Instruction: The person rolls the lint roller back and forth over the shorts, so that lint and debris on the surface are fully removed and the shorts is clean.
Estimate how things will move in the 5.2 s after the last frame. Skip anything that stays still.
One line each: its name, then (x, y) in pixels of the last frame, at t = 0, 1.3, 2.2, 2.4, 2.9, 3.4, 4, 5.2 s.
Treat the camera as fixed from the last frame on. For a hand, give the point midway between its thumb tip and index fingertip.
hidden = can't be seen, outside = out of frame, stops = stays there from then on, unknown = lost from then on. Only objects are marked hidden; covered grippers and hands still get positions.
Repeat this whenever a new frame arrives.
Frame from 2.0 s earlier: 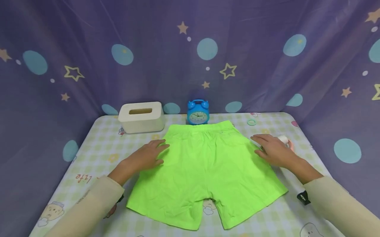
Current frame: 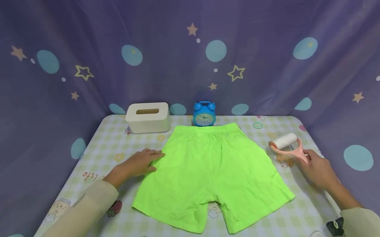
lint roller with pink handle: (297, 152) (207, 131) (185, 134) (185, 133) (189, 133) (199, 134) (206, 133) (230, 132)
right hand: (295, 155) (205, 133) (183, 134) (183, 134) (188, 134) (197, 135) (204, 134) (228, 133)

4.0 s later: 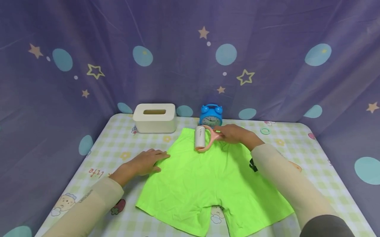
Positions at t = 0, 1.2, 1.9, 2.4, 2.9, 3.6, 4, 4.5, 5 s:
lint roller with pink handle: (213, 136) (237, 136) (254, 136) (266, 137) (271, 138) (268, 138) (263, 140) (251, 143) (243, 148)
right hand: (210, 137) (235, 137) (251, 138) (263, 138) (268, 138) (264, 138) (259, 139) (247, 143) (241, 148)

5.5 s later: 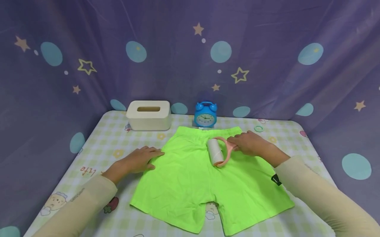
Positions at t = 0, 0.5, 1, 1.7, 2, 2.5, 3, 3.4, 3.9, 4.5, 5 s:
lint roller with pink handle: (229, 147) (216, 150) (210, 151) (197, 152) (196, 152) (184, 152) (180, 154) (181, 155) (182, 155) (181, 155) (187, 156)
right hand: (227, 149) (216, 151) (211, 151) (198, 152) (198, 153) (186, 153) (180, 155) (179, 157) (179, 155) (179, 155) (184, 156)

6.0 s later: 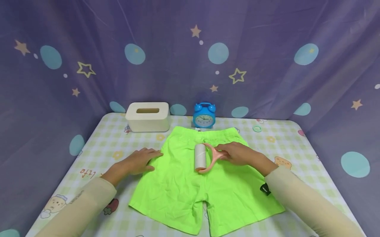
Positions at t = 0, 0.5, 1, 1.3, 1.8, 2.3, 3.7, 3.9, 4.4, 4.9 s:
lint roller with pink handle: (215, 155) (230, 156) (248, 157) (258, 158) (264, 158) (276, 159) (269, 159) (261, 162) (251, 164) (231, 167)
right hand: (213, 155) (228, 156) (246, 157) (256, 158) (262, 158) (275, 159) (266, 158) (258, 160) (248, 163) (228, 167)

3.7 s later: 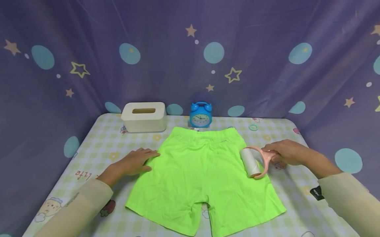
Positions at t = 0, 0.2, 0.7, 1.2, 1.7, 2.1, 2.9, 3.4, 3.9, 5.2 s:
lint roller with pink handle: (265, 158) (258, 161) (248, 163) (227, 166) (208, 169) (191, 170) (167, 171) (165, 171) (159, 171) (179, 175)
right hand: (262, 157) (255, 159) (245, 162) (225, 166) (208, 171) (192, 172) (169, 173) (166, 172) (160, 173) (180, 179)

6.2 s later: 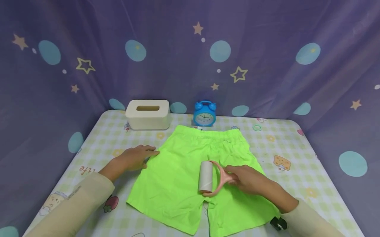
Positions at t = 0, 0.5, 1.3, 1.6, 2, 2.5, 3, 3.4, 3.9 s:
lint roller with pink handle: (224, 177) (244, 179) (278, 182) (288, 183) (289, 183) (287, 182) (273, 182) (253, 183) (231, 183)
right hand: (222, 178) (241, 179) (276, 184) (285, 185) (285, 183) (281, 181) (266, 182) (249, 183) (228, 182)

